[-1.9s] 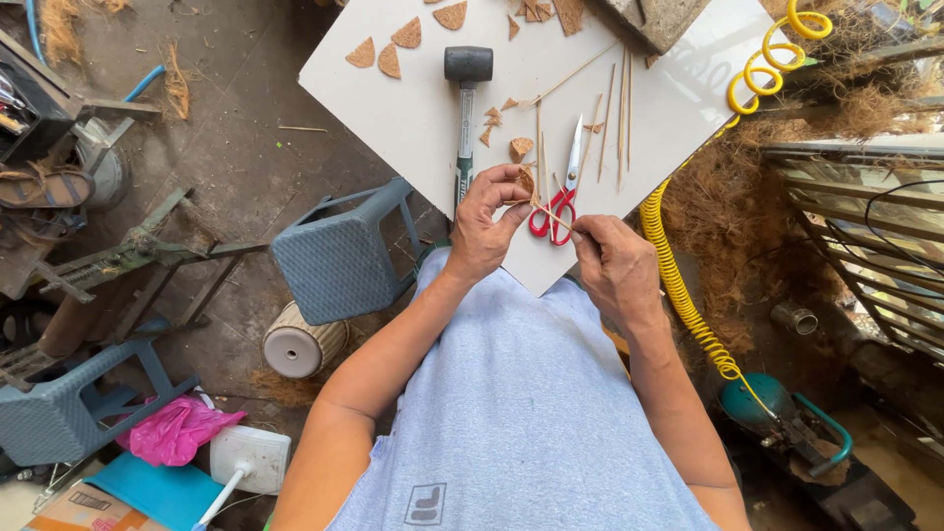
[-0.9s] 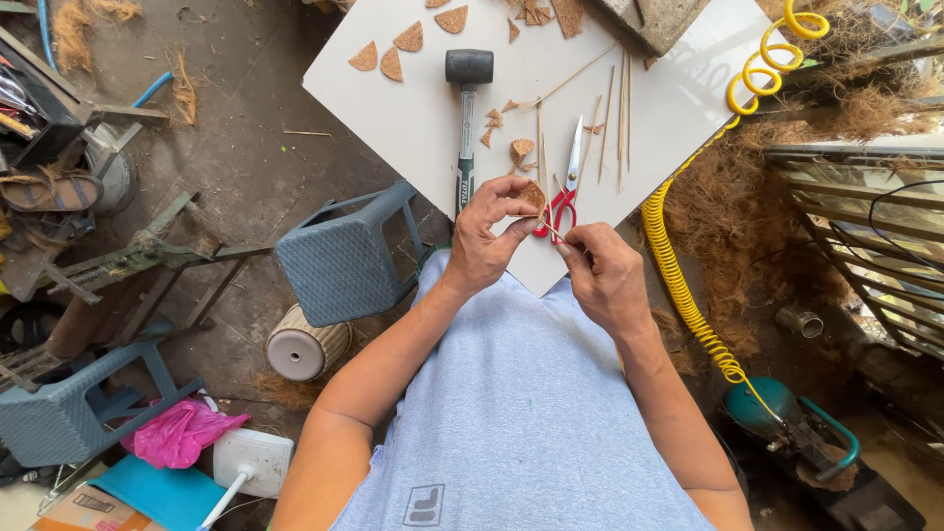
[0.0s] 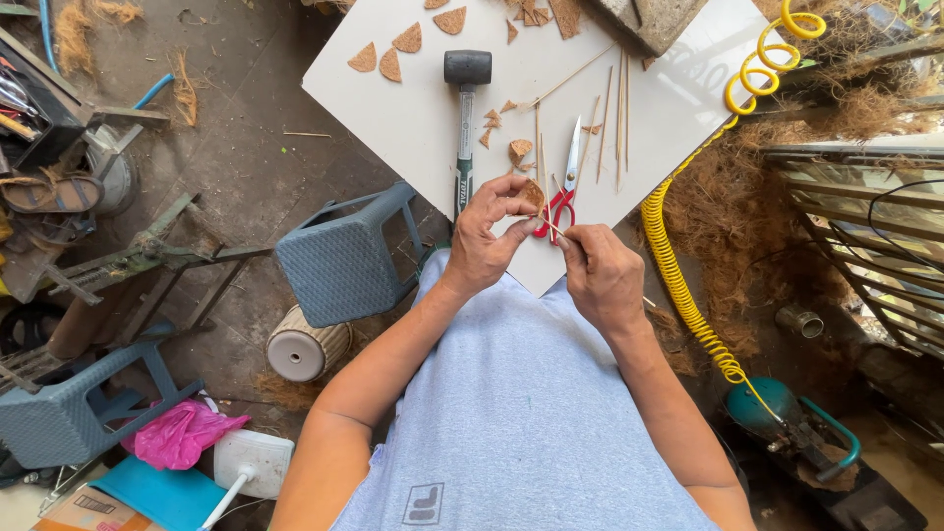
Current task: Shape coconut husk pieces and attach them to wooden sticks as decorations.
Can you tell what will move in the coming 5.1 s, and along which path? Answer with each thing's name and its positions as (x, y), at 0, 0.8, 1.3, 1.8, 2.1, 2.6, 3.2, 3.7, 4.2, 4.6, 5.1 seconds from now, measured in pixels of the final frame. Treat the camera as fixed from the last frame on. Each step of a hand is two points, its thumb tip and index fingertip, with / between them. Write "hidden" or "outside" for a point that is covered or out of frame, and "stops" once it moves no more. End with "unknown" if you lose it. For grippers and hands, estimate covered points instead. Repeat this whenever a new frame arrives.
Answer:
curved coconut husk petal: (531, 196) (540, 194) (549, 179) (545, 194) (544, 197) (548, 202) (550, 208) (545, 208) (545, 211) (561, 191) (573, 197)
left hand: (541, 224)/(536, 212) (539, 208)/(535, 208) (524, 208)/(516, 180) (551, 217)/(542, 189) (550, 215)/(548, 202) (553, 219)/(552, 207) (557, 220)/(553, 208) (558, 220)/(556, 209) (560, 226)/(555, 211) (565, 224)/(550, 170) (577, 217)/(577, 203)
right hand: (562, 235)/(565, 239) (569, 229)/(573, 232) (576, 225)/(573, 229) (571, 236)/(567, 240) (567, 233)/(573, 231) (570, 231)/(570, 235) (570, 235)/(571, 233) (570, 232)/(570, 224) (567, 233)/(568, 235) (578, 225)/(577, 224) (578, 220)/(582, 210)

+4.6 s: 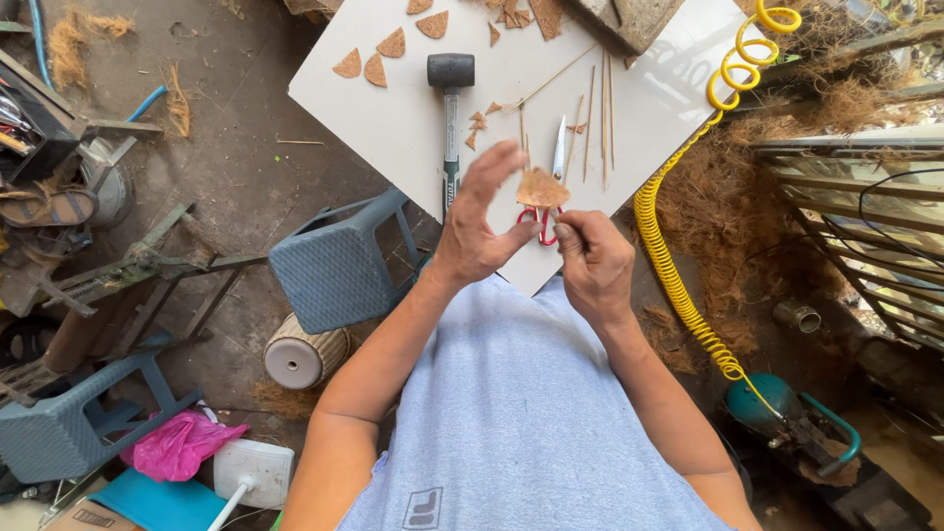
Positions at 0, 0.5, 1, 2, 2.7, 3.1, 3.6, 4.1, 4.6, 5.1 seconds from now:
curved coconut husk petal: (541, 189) (553, 194) (581, 233) (571, 231) (568, 224) (569, 231) (564, 237) stops
left hand: (544, 221)/(528, 167) (557, 214)/(557, 200) (562, 234)/(571, 228) (556, 236)/(561, 230) (550, 232)/(553, 227) (549, 237)/(551, 233) (546, 234)/(549, 234) (549, 230)/(553, 224) (559, 232)/(563, 224) (551, 233)/(554, 231)
right hand: (559, 222)/(558, 221) (559, 217)/(562, 207) (580, 220)/(578, 199) (572, 226)/(576, 211) (584, 219)/(595, 195) (582, 221)/(584, 197) (566, 232)/(565, 233) (563, 228)/(566, 230) (564, 235)/(563, 221) (559, 237)/(554, 224)

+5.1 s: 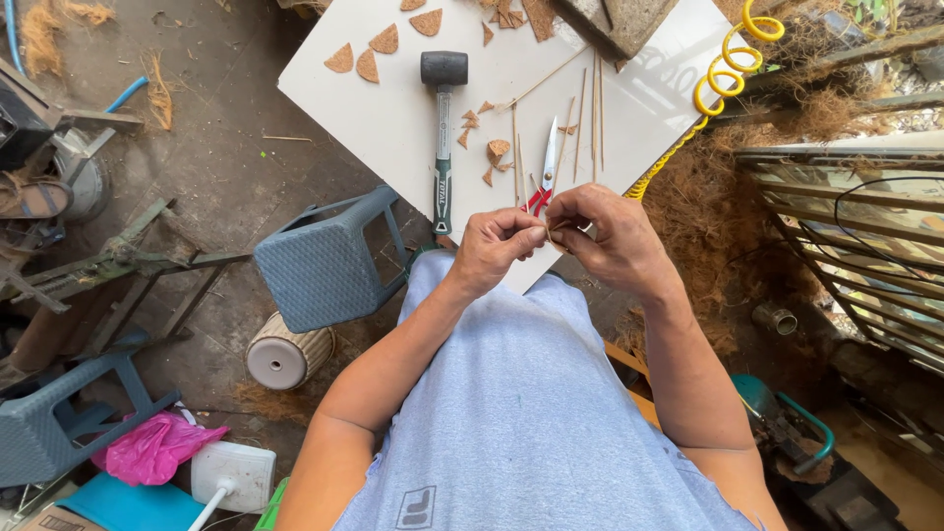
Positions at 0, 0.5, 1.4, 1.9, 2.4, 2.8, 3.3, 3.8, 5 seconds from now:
curved coconut husk petal: (555, 235) (552, 237) (547, 232) (551, 248) (555, 240) (558, 231) (549, 210) (538, 191) (520, 167)
left hand: (543, 228)/(546, 227) (542, 229)/(544, 229) (537, 227)/(537, 228) (543, 248)/(548, 244) (545, 240)/(548, 230) (546, 235)/(547, 219) (538, 218)/(535, 200) (531, 202)/(525, 185) (518, 181)/(525, 153)
right hand: (552, 232)/(548, 219) (546, 236)/(546, 223) (559, 234)/(555, 231) (569, 240)/(561, 240) (578, 231)/(568, 233) (574, 219)/(572, 201) (558, 210)/(566, 174) (554, 189)/(569, 157) (521, 158)/(524, 149)

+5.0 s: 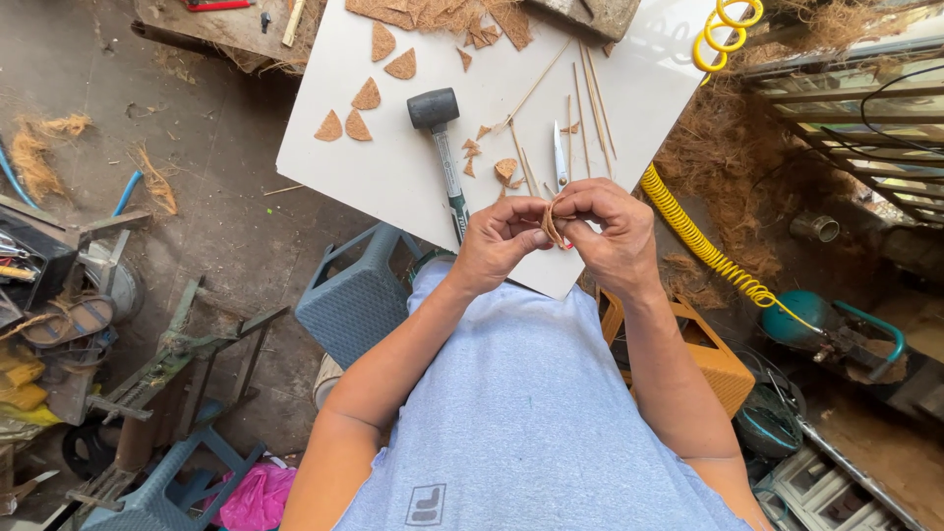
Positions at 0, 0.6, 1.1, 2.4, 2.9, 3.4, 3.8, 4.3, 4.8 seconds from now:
thin wooden stick: hidden hidden (501, 256) (504, 270) (494, 272) (484, 275) (486, 280) (491, 277) (493, 272)
curved coconut husk petal: (553, 224) (541, 220) (535, 210) (514, 196) (508, 197) (510, 198) (510, 201) stops
left hand: (554, 234)/(553, 204) (539, 226)/(532, 199) (526, 220)/(524, 197) (507, 212)/(512, 187) (503, 204)/(499, 182) (501, 203)/(494, 189) (503, 202)/(495, 194) (509, 223)/(513, 182) (503, 217)/(506, 201)
right hand: (554, 218)/(556, 212) (549, 215)/(552, 200) (550, 210)/(555, 185) (521, 207)/(524, 200) (511, 214)/(515, 213) (510, 213)/(515, 214) (504, 225)/(508, 226) (512, 230)/(516, 228) (514, 225)/(516, 224)

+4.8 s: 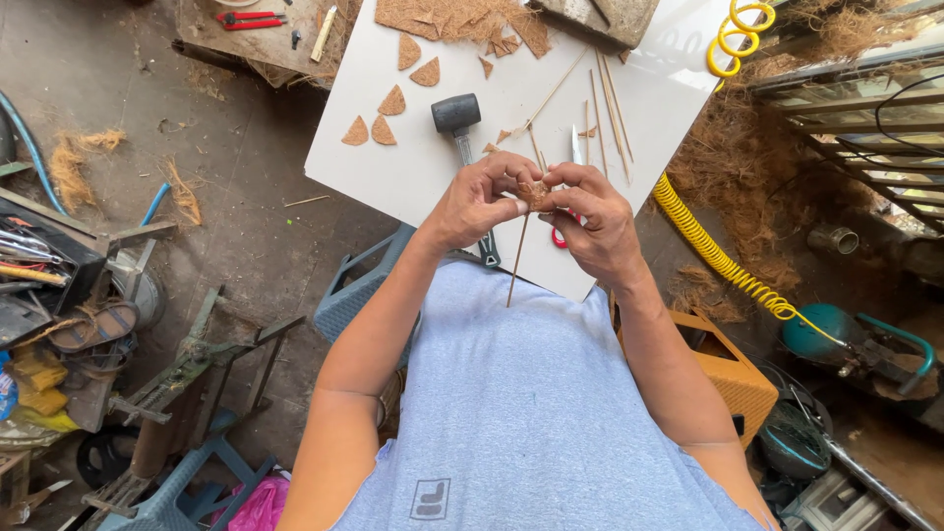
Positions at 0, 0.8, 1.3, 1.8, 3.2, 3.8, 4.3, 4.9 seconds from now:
thin wooden stick: (519, 258) (516, 255) (521, 255) (520, 261) hidden hidden hidden (421, 194)
curved coconut husk petal: (534, 193) (531, 194) (533, 195) (530, 205) (546, 235) (532, 237) (527, 228) (563, 186)
left hand: (529, 205)/(531, 189) (526, 199)/(525, 192) (528, 208)/(531, 185) (540, 218)/(532, 202) (537, 232)/(542, 234) (519, 228)/(528, 229) (515, 233)/(523, 227) (545, 188)/(549, 174)
right hand: (540, 212)/(543, 209) (535, 206)/(532, 212) (531, 208)/(542, 206) (535, 212)/(551, 209) (556, 220)/(554, 205) (541, 230)/(542, 222) (540, 216)/(543, 217) (580, 187)/(581, 191)

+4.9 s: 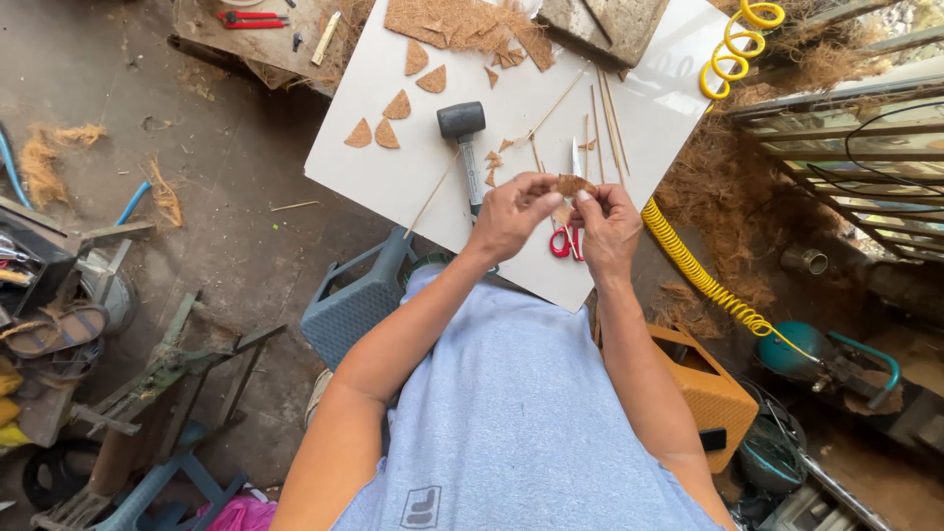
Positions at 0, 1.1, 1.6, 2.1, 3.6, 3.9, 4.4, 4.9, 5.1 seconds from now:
curved coconut husk petal: (568, 192) (530, 197) (522, 196) (523, 207) (520, 215) (519, 218) (506, 220) stops
small coconut husk wedge: hidden (552, 205) (576, 200) (563, 202) hidden hidden (566, 215) (571, 210) (579, 209)
left hand: (552, 192)/(555, 179) (519, 193)/(524, 179) (511, 196)/(519, 181) (516, 209)/(524, 194) (527, 222)/(523, 207) (521, 223)/(517, 212) (506, 225)/(500, 214) stops
right hand: (585, 193)/(585, 197) (561, 212)/(566, 205) (579, 214)/(584, 205) (559, 211)/(562, 203) (527, 213)/(529, 211) (554, 207)/(547, 188) (582, 217)/(576, 204) (578, 221)/(574, 213) (596, 214)/(591, 203)

